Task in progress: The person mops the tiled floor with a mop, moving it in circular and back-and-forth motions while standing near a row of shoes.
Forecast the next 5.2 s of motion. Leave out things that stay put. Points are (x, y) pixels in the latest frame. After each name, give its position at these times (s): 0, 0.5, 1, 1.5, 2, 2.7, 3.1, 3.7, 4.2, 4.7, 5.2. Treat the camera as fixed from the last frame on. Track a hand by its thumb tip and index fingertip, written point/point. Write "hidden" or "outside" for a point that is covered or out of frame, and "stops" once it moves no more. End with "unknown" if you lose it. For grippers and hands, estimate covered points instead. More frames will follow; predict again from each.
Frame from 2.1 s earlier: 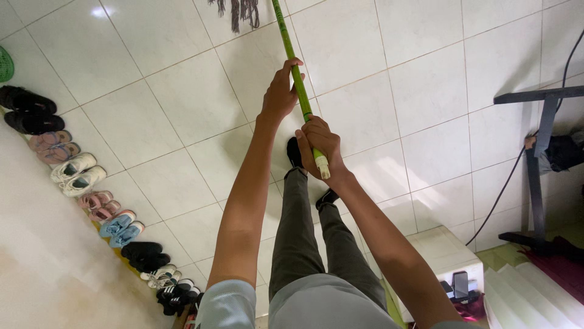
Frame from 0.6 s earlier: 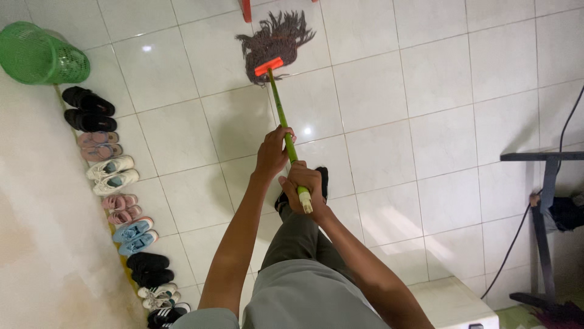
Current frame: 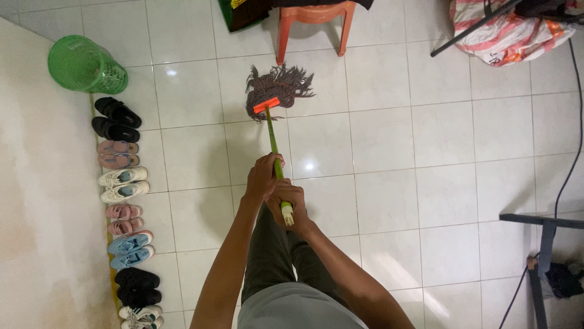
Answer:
string mop with green handle and orange clamp: (273, 140) (252, 107) (226, 69) (189, 36) (200, 32) (242, 51) (246, 68) (265, 103) (283, 134) (280, 168) (292, 202)
left hand: (282, 163)/(281, 161) (265, 133)/(262, 126) (244, 110)/(236, 87) (135, 29)/(153, 23) (191, 10)/(203, 19) (251, 35)/(255, 57) (247, 37)/(258, 64) (285, 101)/(296, 115) (325, 164)/(340, 178) (342, 207)/(361, 216) (362, 237)/(382, 247)
right hand: (269, 195)/(280, 205) (243, 147)/(258, 158) (206, 83)/(219, 90) (176, 61)/(193, 63) (204, 92)/(205, 89) (260, 98)/(255, 89) (269, 108)/(257, 98) (277, 131)/(273, 121) (297, 158)/(292, 146) (300, 185)/(293, 177) (308, 211)/(313, 199)

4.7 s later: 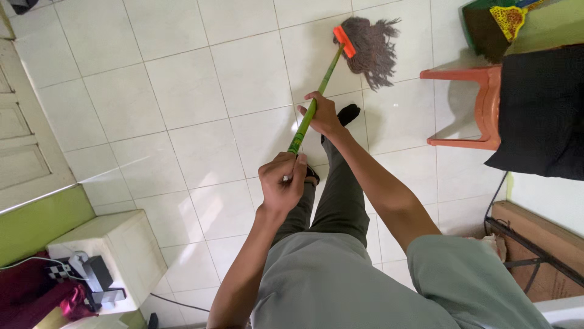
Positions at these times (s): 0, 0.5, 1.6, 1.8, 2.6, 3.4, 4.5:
string mop with green handle and orange clamp: (326, 80) (289, 100) (321, 34) (322, 30) (291, 81) (297, 59) outside
left hand: (301, 155)/(294, 178) (273, 181)/(266, 203) (332, 96)/(325, 112) (328, 89)/(325, 108) (303, 134)/(305, 146) (319, 119)/(317, 135) outside
right hand: (299, 110)/(306, 101) (273, 122)/(285, 127) (298, 65)/(311, 52) (302, 60)/(311, 57) (281, 110)/(288, 109) (292, 91)/(299, 91) outside

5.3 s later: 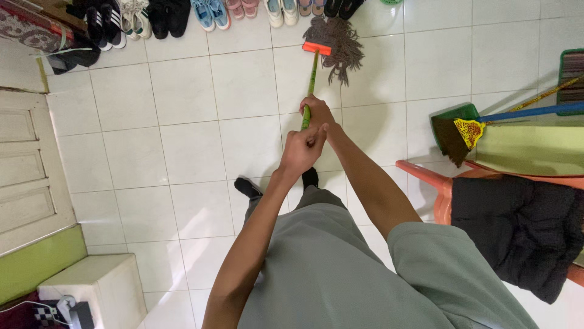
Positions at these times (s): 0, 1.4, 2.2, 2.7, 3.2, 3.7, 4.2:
string mop with green handle and orange clamp: (312, 84) (241, 90) (270, 43) (278, 35) (268, 39) (249, 17) outside
left hand: (326, 128)/(315, 145) (213, 128)/(201, 142) (233, 62)/(221, 75) (244, 60)/(228, 77) (233, 61)/(224, 78) (210, 31)/(198, 51) outside/(167, 15)
right hand: (303, 112)/(303, 109) (243, 121)/(245, 114) (260, 79)/(261, 71) (266, 71)/(267, 68) (254, 75)/(255, 71) (239, 53)/(238, 48) (209, 33)/(215, 30)

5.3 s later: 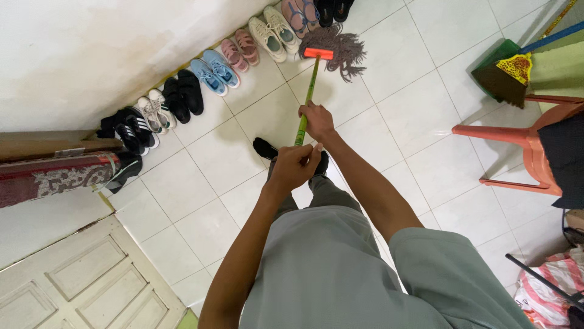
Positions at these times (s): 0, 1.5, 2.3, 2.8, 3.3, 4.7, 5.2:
string mop with green handle and orange clamp: (311, 88) (391, 103) (403, 126) (408, 112) (399, 129) (373, 182) (353, 201)
left hand: (321, 147)/(307, 163) (397, 151)/(373, 160) (411, 190)/(386, 196) (410, 178)/(387, 182) (394, 186)/(369, 189) (357, 228)/(363, 218) (344, 220)/(353, 197)
right hand: (304, 122)/(302, 117) (366, 125)/(361, 122) (370, 149)/(369, 148) (374, 137)/(375, 134) (353, 158)/(364, 148) (344, 217)/(348, 206) (358, 256)/(351, 269)

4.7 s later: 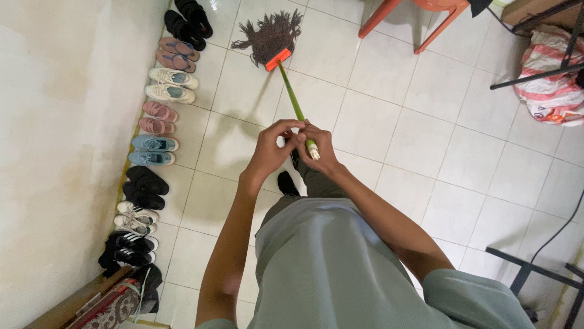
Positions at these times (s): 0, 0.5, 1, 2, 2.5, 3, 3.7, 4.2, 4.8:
string mop with green handle and orange clamp: (292, 97) (301, 129) (295, 145) (315, 197) (319, 211) (308, 172) (291, 116) (276, 100) (279, 106)
left hand: (304, 136)/(304, 126) (318, 156)/(309, 133) (309, 169)/(309, 166) (331, 207)/(325, 202) (337, 224)/(332, 218) (324, 191)/(321, 184) (307, 136)/(305, 130) (299, 122)/(293, 120) (301, 120)/(297, 124)
right hand: (299, 144)/(292, 132) (329, 158)/(335, 174) (310, 200)/(318, 215) (351, 269)/(350, 282) (354, 283)/(356, 289) (342, 240)/(345, 248) (325, 168)/(328, 177) (302, 147)/(311, 159) (309, 147)/(319, 159)

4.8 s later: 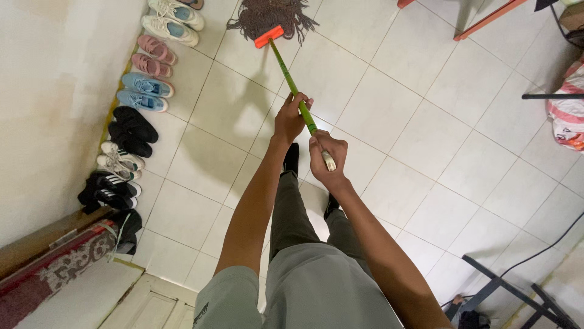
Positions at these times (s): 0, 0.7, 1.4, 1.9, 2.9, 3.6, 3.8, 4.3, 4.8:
string mop with green handle and orange clamp: (289, 80) (333, 150) (326, 190) (287, 171) (225, 136) (250, 165) (256, 175) (251, 162) (235, 143)
left hand: (311, 100)/(306, 104) (345, 156)/(341, 152) (347, 189)/(341, 189) (317, 174)/(311, 176) (259, 142)/(255, 143) (284, 166)/(279, 169) (291, 172)/(285, 178) (283, 160)/(278, 164) (266, 144)/(261, 150)
right hand: (315, 139)/(324, 156) (366, 204)/(374, 219) (380, 234)/(382, 241) (351, 219)/(357, 226) (273, 188)/(283, 196) (299, 212)/(300, 219) (303, 223)/(314, 235) (299, 209)/(306, 220) (275, 198)/(282, 206)

